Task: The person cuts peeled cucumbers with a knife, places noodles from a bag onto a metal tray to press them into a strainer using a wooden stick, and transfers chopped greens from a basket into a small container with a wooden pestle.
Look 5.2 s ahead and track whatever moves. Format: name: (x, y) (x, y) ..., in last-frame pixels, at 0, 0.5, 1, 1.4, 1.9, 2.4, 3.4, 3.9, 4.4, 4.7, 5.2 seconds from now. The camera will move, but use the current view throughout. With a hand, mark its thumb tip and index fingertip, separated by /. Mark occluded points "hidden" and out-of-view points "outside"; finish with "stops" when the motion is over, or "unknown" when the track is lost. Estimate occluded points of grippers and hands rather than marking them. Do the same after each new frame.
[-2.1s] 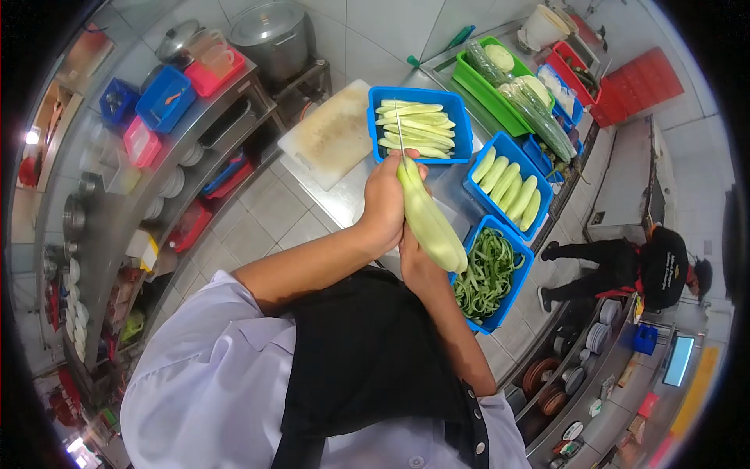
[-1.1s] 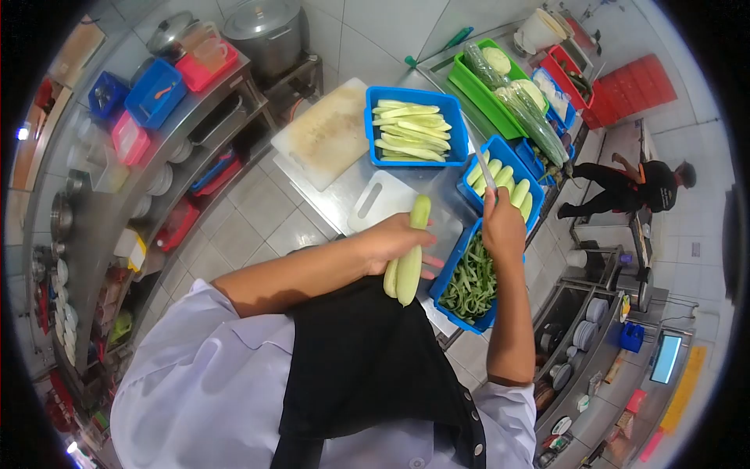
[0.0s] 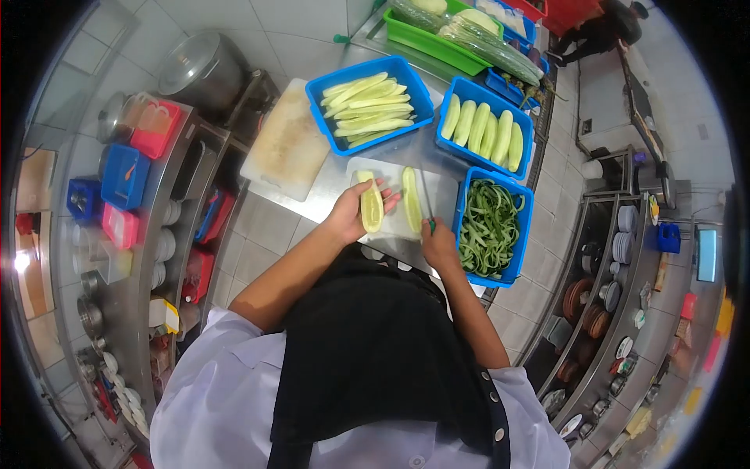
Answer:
green-handled knife: (428, 202) (391, 201) (398, 188) (399, 178) (401, 178) (402, 163) (390, 167) (384, 155) (385, 147) (383, 137) (370, 132)
peeled cucumber half: (370, 203) (379, 149) (384, 157) (394, 167) (392, 168) (405, 178) (395, 180) (405, 198) (410, 205) (417, 216) (415, 200)
left hand: (363, 176)/(381, 178) (357, 111)/(386, 107) (361, 121)/(382, 116) (368, 132)/(394, 130) (365, 133)/(389, 134) (381, 145)/(405, 147) (335, 126)/(354, 129) (347, 131)/(370, 138) (347, 135)/(373, 142) (360, 140)/(392, 145) (359, 141)/(383, 134)
right hand: (424, 218)/(429, 220) (402, 234)/(397, 244) (404, 233)/(400, 240) (405, 225)/(397, 230) (407, 226)/(398, 214) (412, 219)/(410, 195) (409, 236)/(395, 236) (403, 235)/(394, 227) (405, 256)/(399, 215) (398, 245)/(402, 219) (400, 211)/(398, 178)

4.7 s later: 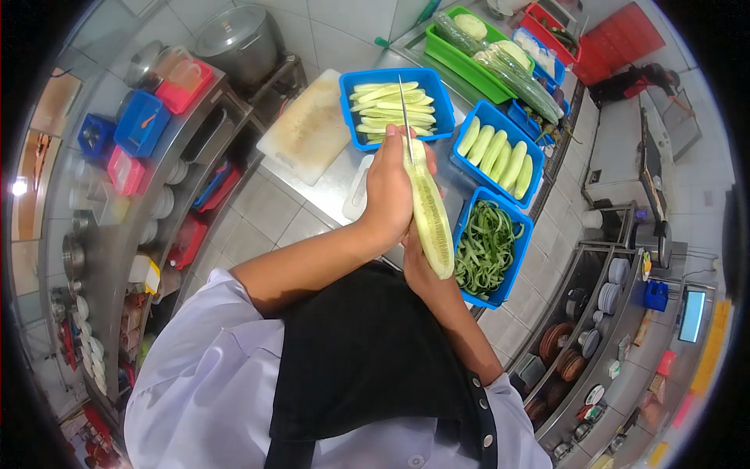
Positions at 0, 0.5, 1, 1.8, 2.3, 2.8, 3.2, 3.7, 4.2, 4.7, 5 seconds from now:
green-handled knife: (408, 135) (400, 124) (367, 75) (376, 83) (378, 81) (488, 124) (481, 197) (427, 201) (444, 177) (432, 158) (432, 159)
peeled cucumber half: (429, 209) (429, 195) (406, 135) (403, 118) (390, 119) (390, 87) hidden hidden hidden hidden hidden
peeled cucumber half: hidden hidden (415, 220) (415, 220) (415, 220) (415, 220) (415, 220) (412, 206) (417, 183) (408, 114) (411, 111)
left hand: (391, 127)/(418, 139) (388, 129)/(412, 128) (365, 89)/(383, 83) (379, 90)/(390, 89) (372, 87)/(381, 88) (377, 91)/(380, 82) (422, 126)/(434, 120) (414, 198)/(404, 196) (429, 161)/(433, 170) (398, 77)/(424, 92) (401, 75)/(427, 88)
right hand: (401, 240)/(410, 216) (412, 204)/(416, 172) (385, 140)/(388, 114) (378, 123)/(393, 98) (382, 115)/(384, 111) (468, 136)/(463, 142) (465, 203)/(460, 208) (409, 223)/(431, 218) (425, 209)/(437, 202) (443, 198)/(414, 212) (445, 203)/(420, 220)

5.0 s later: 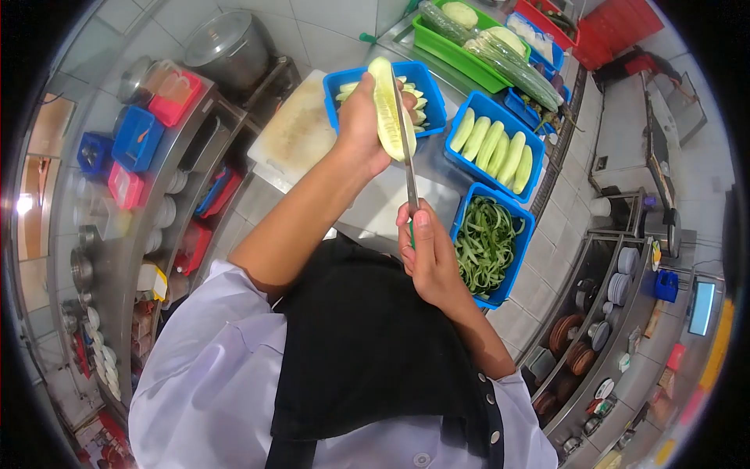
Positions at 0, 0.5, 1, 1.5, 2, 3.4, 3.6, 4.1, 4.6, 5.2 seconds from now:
green-handled knife: (408, 164) (416, 137) (420, 131) (429, 145) (450, 216) (516, 150) (516, 150) (515, 149) (500, 149) (456, 148)
peeled cucumber half: (390, 110) (412, 126) (416, 133) (420, 138) (384, 136) (409, 160) (409, 161) (409, 161) (399, 144) (401, 145)
left hand: (372, 75)/(400, 86) (397, 88)/(421, 99) (393, 99)/(420, 108) (404, 97)/(437, 114) (385, 88)/(394, 98) (411, 96)/(426, 133) (413, 99)/(425, 132) (416, 101)/(426, 129) (395, 90)/(430, 99) (391, 100)/(409, 94)
right hand: (422, 212)/(399, 229) (424, 198)/(414, 205) (427, 190)/(419, 190) (431, 200)/(448, 156) (416, 220)/(432, 178) (444, 181)/(458, 167) (445, 180)/(457, 168) (446, 178)/(455, 172) (433, 201)/(441, 185) (417, 188)/(427, 178)

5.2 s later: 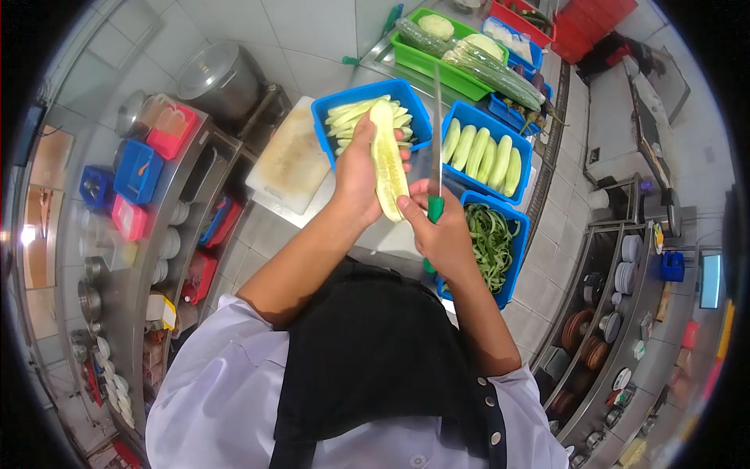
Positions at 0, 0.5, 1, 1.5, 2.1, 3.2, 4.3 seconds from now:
green-handled knife: (436, 158) (418, 176) (384, 177) (381, 160) (373, 149) (372, 158) (361, 136)
peeled cucumber half: (388, 162) (369, 143) (369, 143) (383, 156) (381, 157) (382, 174) (391, 188)
left hand: (372, 120)/(389, 112) (344, 108)/(364, 111) (341, 102)/(361, 107) (346, 105)/(369, 110) (341, 105)/(366, 113) (334, 114)/(368, 124) (344, 134)/(370, 134)
right hand: (403, 201)/(412, 191) (423, 218)/(397, 230) (406, 231)/(388, 255) (399, 216)/(393, 232) (390, 206)/(385, 224) (392, 215)/(384, 237) (385, 220)/(380, 221)

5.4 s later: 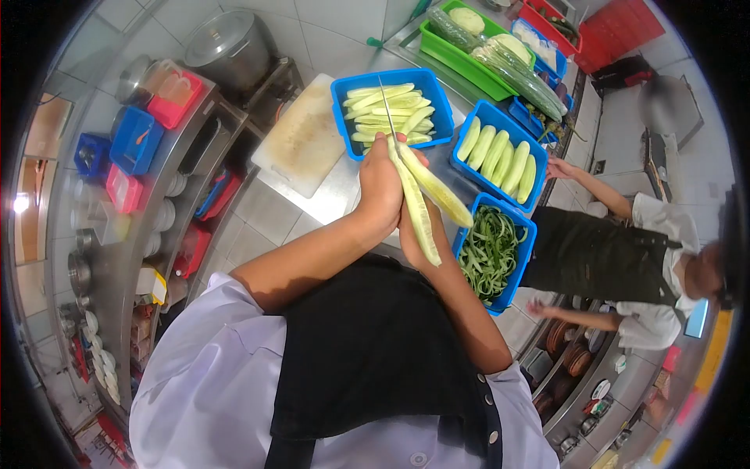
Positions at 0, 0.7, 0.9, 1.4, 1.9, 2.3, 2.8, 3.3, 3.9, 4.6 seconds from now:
green-handled knife: (389, 120) (388, 113) (381, 118) (396, 151) (396, 118) (422, 113) (394, 125) (447, 167) (427, 213) (436, 218)
peeled cucumber half: (424, 199) (423, 196) (412, 175) (411, 174) (414, 167) (428, 149) (376, 178) (397, 116) (416, 111) hidden
left hand: (382, 135)/(406, 140) (385, 133)/(411, 141) (374, 117)/(399, 121) (383, 130)/(407, 137) (390, 87)/(423, 107) (434, 138)/(440, 146) (404, 156)/(389, 163) (391, 123)/(388, 111) (400, 134)/(402, 130) (295, 336)/(276, 320)
right hand: (402, 191)/(404, 164) (403, 170)/(398, 147) (400, 199)/(393, 188) (414, 190)/(420, 199) (438, 177)/(456, 156) (459, 166)/(477, 154) (416, 160)/(428, 160) (436, 179)/(435, 177) (429, 243)/(436, 232) (346, 247)/(342, 241)

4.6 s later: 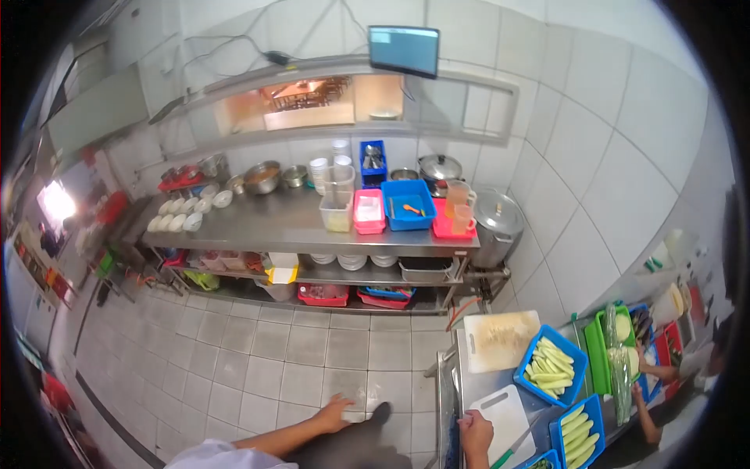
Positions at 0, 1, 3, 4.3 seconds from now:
left hand: (349, 426)/(352, 405) (193, 410)/(198, 410) (157, 350)/(161, 353) (126, 334)/(129, 337)
right hand: (467, 417)/(467, 413) (222, 401)/(235, 397) (213, 378)/(215, 381) (147, 342)/(150, 343)

